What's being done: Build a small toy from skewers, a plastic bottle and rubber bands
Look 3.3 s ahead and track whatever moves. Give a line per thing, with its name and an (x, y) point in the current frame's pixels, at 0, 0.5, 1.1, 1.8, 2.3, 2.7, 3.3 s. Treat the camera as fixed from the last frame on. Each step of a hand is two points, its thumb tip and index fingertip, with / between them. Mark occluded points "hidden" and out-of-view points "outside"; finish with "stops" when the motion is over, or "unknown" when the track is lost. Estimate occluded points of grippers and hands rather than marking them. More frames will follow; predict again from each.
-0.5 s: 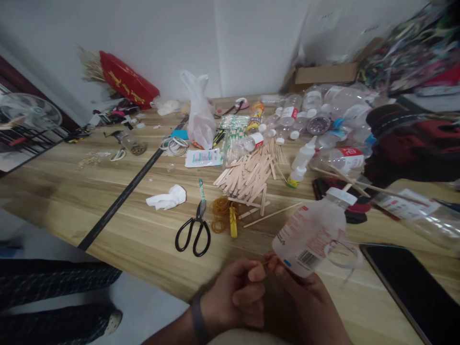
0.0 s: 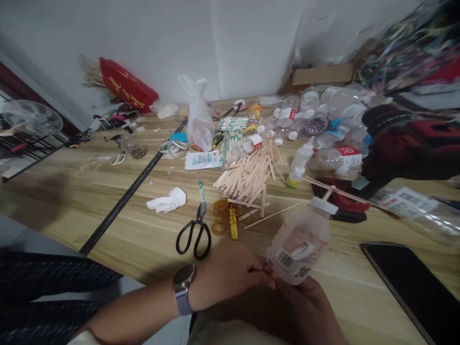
small plastic bottle toy with skewers and pull ring: (299, 245) (299, 229) (306, 229) (281, 218) (285, 221) (256, 235) (250, 249)
left hand: (275, 280)/(270, 293) (288, 273)/(284, 283) (281, 267)/(269, 275) (280, 266)/(268, 278) (285, 278)/(277, 289) (250, 227)/(263, 234) (263, 249)/(261, 243)
right hand: (271, 274)/(263, 270) (281, 264)/(270, 255) (274, 262)/(266, 265) (276, 257)/(271, 267) (278, 261)/(270, 273) (267, 281)/(257, 302) (276, 242)/(280, 263)

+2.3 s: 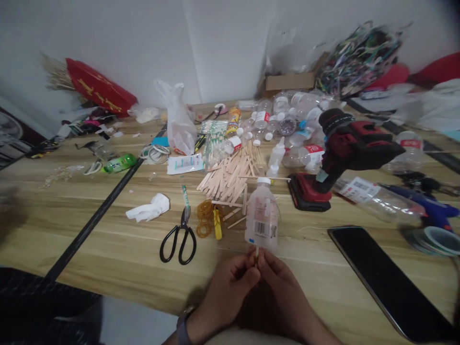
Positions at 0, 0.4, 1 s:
small plastic bottle toy with skewers and pull ring: (262, 216) (235, 232) (230, 246)
left hand: (261, 269)/(257, 281) (229, 225)/(243, 231) (240, 245)/(240, 240)
right hand: (256, 254)/(251, 267) (245, 275)/(239, 297) (251, 236)/(257, 256)

